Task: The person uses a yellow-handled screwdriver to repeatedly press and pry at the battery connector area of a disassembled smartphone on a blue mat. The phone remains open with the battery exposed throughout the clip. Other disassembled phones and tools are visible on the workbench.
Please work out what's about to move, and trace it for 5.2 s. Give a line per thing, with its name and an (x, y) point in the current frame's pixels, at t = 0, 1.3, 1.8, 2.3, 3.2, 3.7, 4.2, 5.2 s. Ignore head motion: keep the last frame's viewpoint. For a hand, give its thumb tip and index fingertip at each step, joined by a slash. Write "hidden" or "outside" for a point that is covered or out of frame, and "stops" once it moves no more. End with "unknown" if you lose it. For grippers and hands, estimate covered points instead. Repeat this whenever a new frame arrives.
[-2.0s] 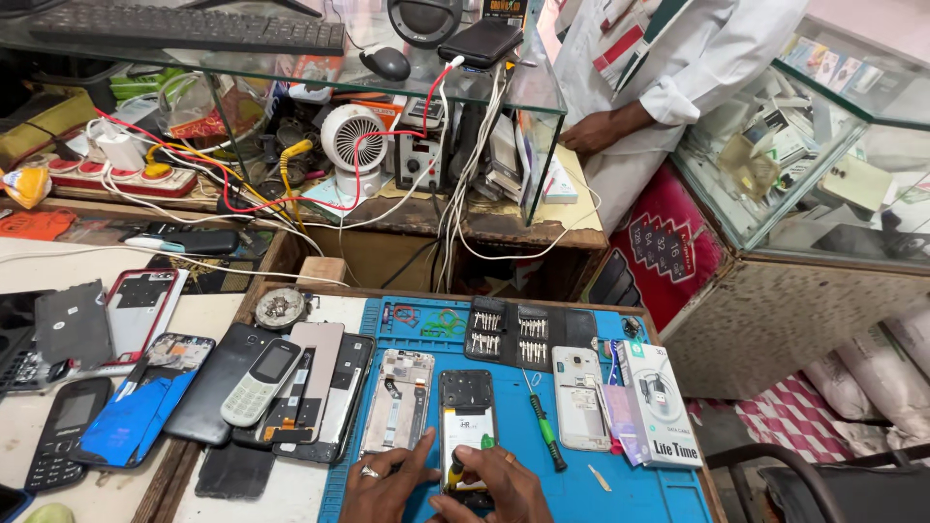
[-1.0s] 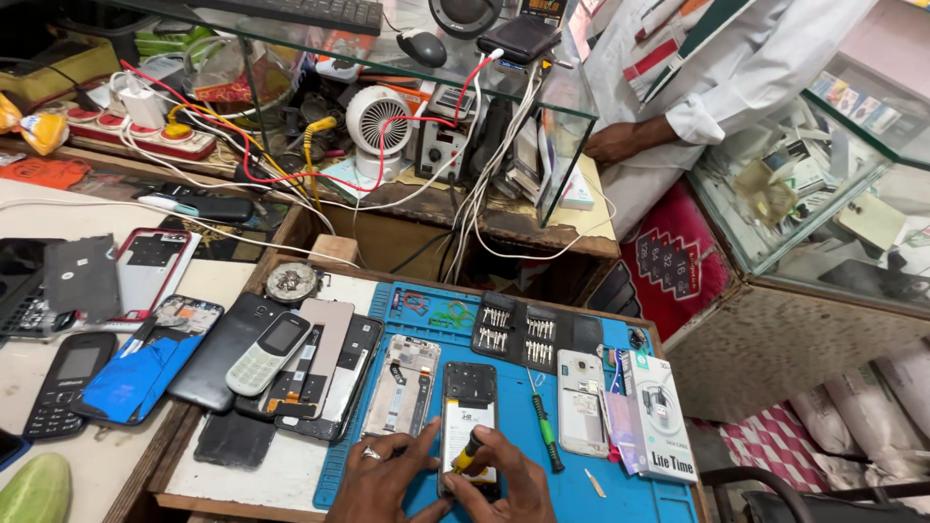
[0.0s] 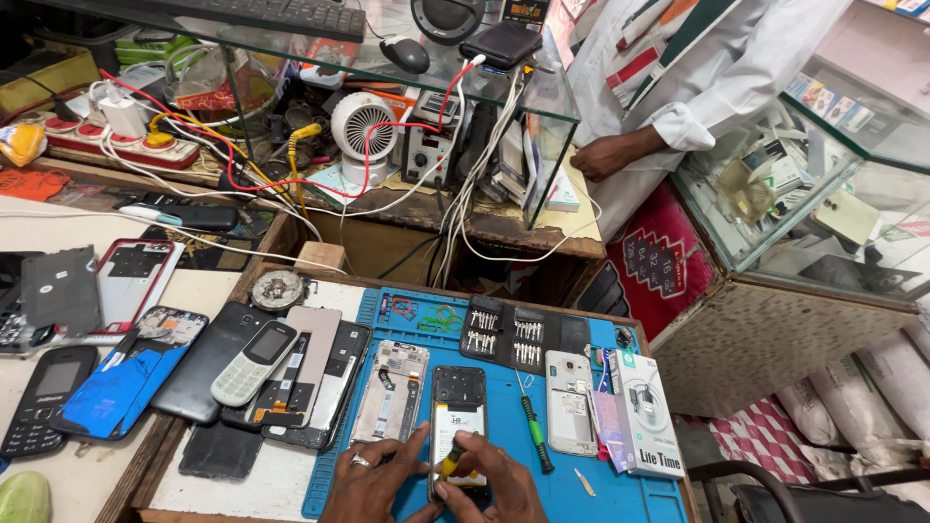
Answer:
yellow and black screwdriver: (450, 462) (486, 426) (488, 423) (486, 422) (462, 498) (461, 482) (460, 488) (472, 463)
left hand: (433, 505)/(421, 420) (452, 486)/(436, 402) (450, 487)/(431, 401) (453, 488)/(427, 402) outside/(428, 450) outside/(422, 440) outside/(422, 442) (446, 516)/(431, 424)
right hand: (441, 488)/(459, 432) (475, 458)/(503, 386) (474, 455)/(510, 386) (470, 454)/(510, 386) outside/(484, 467) (447, 514)/(473, 449) (444, 517)/(470, 453) (460, 495)/(491, 432)

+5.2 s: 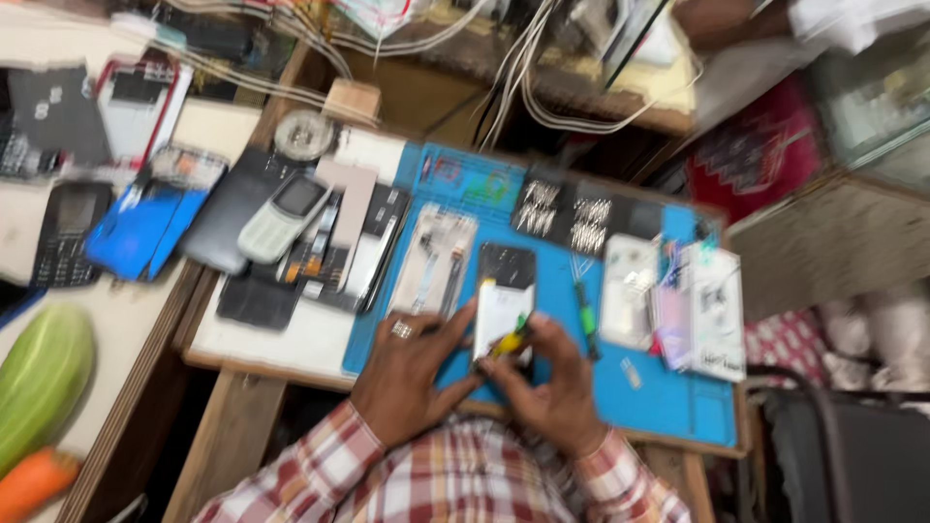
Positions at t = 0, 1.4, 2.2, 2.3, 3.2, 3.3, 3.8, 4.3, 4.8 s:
yellow and black screwdriver: (510, 343) (558, 300) (581, 298) (600, 296) (582, 307) (583, 308) (576, 310) (563, 317) (562, 325)
left hand: (476, 385)/(468, 298) (488, 362)/(481, 338) (507, 368)/(486, 335) (494, 371)/(486, 335) (487, 370)/(476, 352) stops
right hand: (492, 368)/(537, 318) (532, 328)/(598, 271) (556, 320)/(621, 273) (576, 323)/(639, 277) (558, 329)/(616, 280) (558, 330)/(617, 281) (554, 333)/(608, 287) (549, 338)/(589, 288) (544, 347)/(584, 307)

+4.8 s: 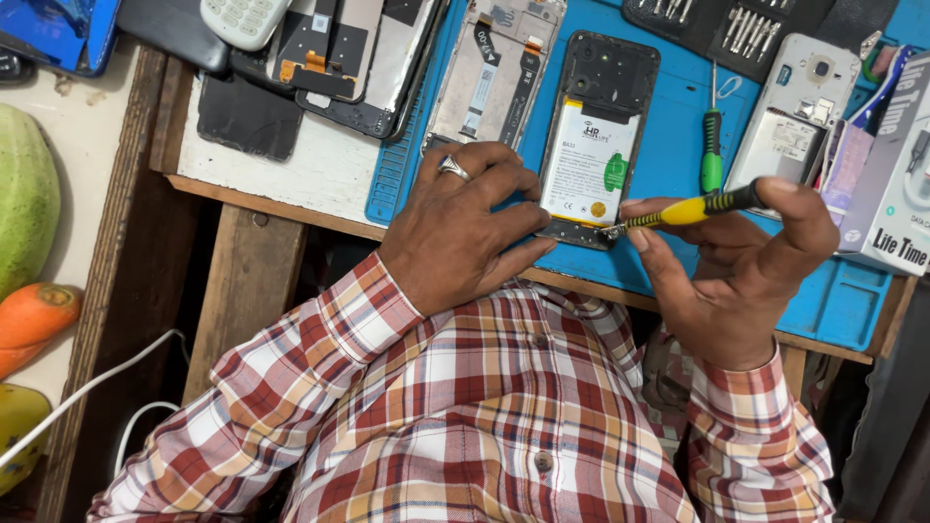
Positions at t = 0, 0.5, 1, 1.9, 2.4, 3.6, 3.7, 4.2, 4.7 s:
yellow and black screwdriver: (684, 212) (663, 203) (657, 210) (659, 211) (640, 211) (643, 213) (647, 211) (638, 215) (632, 224)
right hand: (639, 234)/(742, 197) (613, 225)/(727, 171) (612, 228)/(722, 182) (615, 228)/(724, 180) (591, 222)/(701, 189) (592, 230)/(710, 175) (597, 231)/(713, 181) (583, 236)/(706, 178) (594, 244)/(692, 195)

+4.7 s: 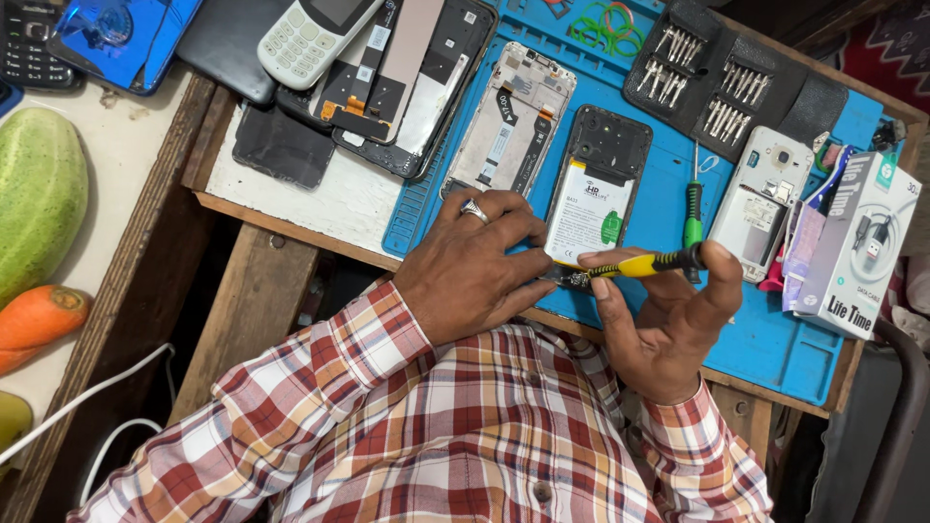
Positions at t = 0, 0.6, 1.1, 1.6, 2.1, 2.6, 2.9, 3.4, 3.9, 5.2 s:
yellow and black screwdriver: (638, 266) (641, 256) (647, 249) (646, 258) (638, 273) (641, 273) (633, 266) (647, 255) stops
left hand: (549, 295)/(540, 270) (549, 294)/(544, 265) (548, 291)/(540, 264) (547, 295)/(539, 267) (550, 301)/(538, 277) (553, 319)/(535, 289) (547, 312)/(535, 286) (551, 292)/(538, 264) stops
right hand: (600, 282)/(695, 242) (601, 274)/(708, 234) (595, 267)/(712, 225) (593, 276)/(703, 236) (597, 287)/(698, 245) (596, 289)/(708, 246) (595, 289)/(691, 233) (603, 270)/(710, 226) stops

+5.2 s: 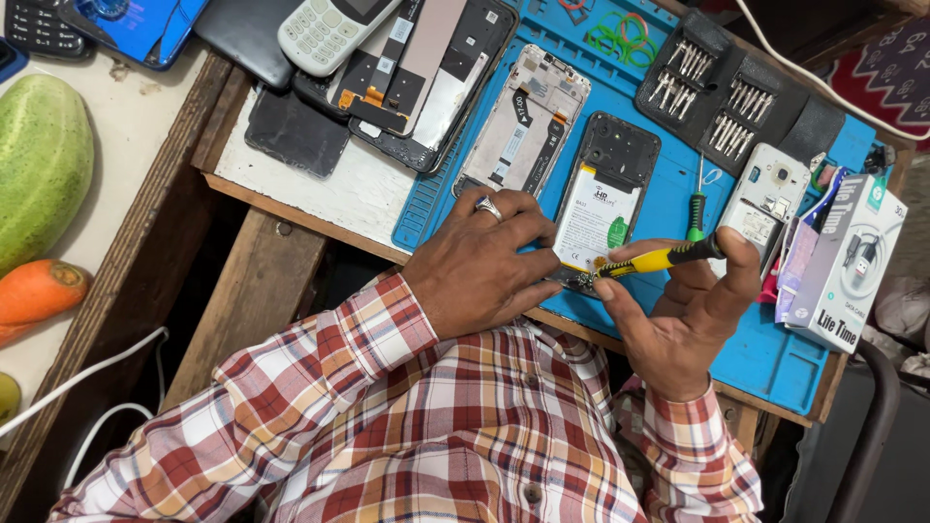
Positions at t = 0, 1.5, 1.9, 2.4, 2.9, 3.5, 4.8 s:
yellow and black screwdriver: (651, 261) (647, 262) (652, 262) (644, 260) (757, 253) (716, 254) (684, 281)
right hand: (604, 276)/(714, 231) (608, 275)/(705, 231) (602, 274)/(710, 231) (606, 281)/(699, 223) (705, 274)/(849, 232) (671, 271)/(792, 223) (632, 288)/(745, 260)

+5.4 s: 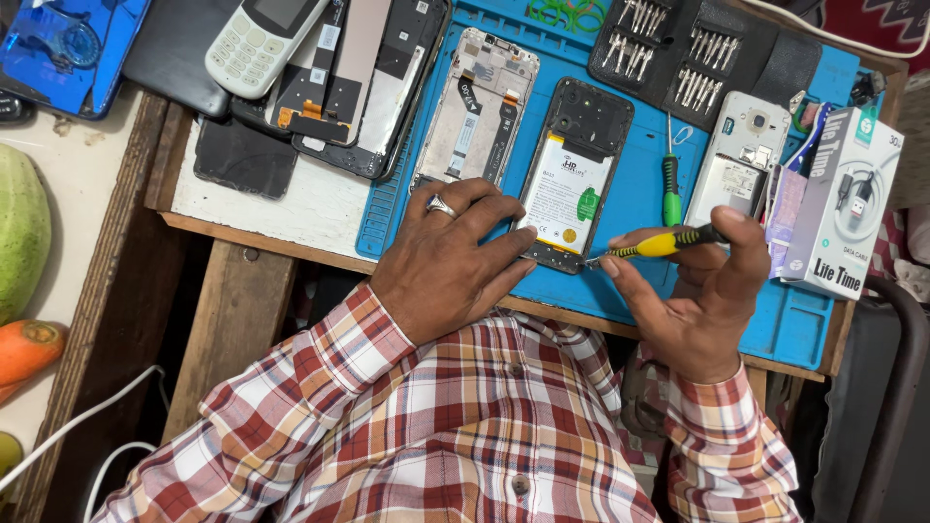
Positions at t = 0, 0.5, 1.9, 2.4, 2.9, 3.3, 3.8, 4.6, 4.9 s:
yellow and black screwdriver: (657, 245) (671, 224) (645, 243) (644, 241) (643, 236) (643, 237) (644, 234) (642, 222) (639, 230)
right hand: (616, 263)/(718, 207) (622, 247)/(735, 190) (599, 253)/(715, 214) (591, 256)/(700, 210) (595, 249)/(698, 204) (603, 254)/(706, 203) (600, 249)/(703, 198) (603, 247)/(700, 179) (595, 246)/(690, 201)

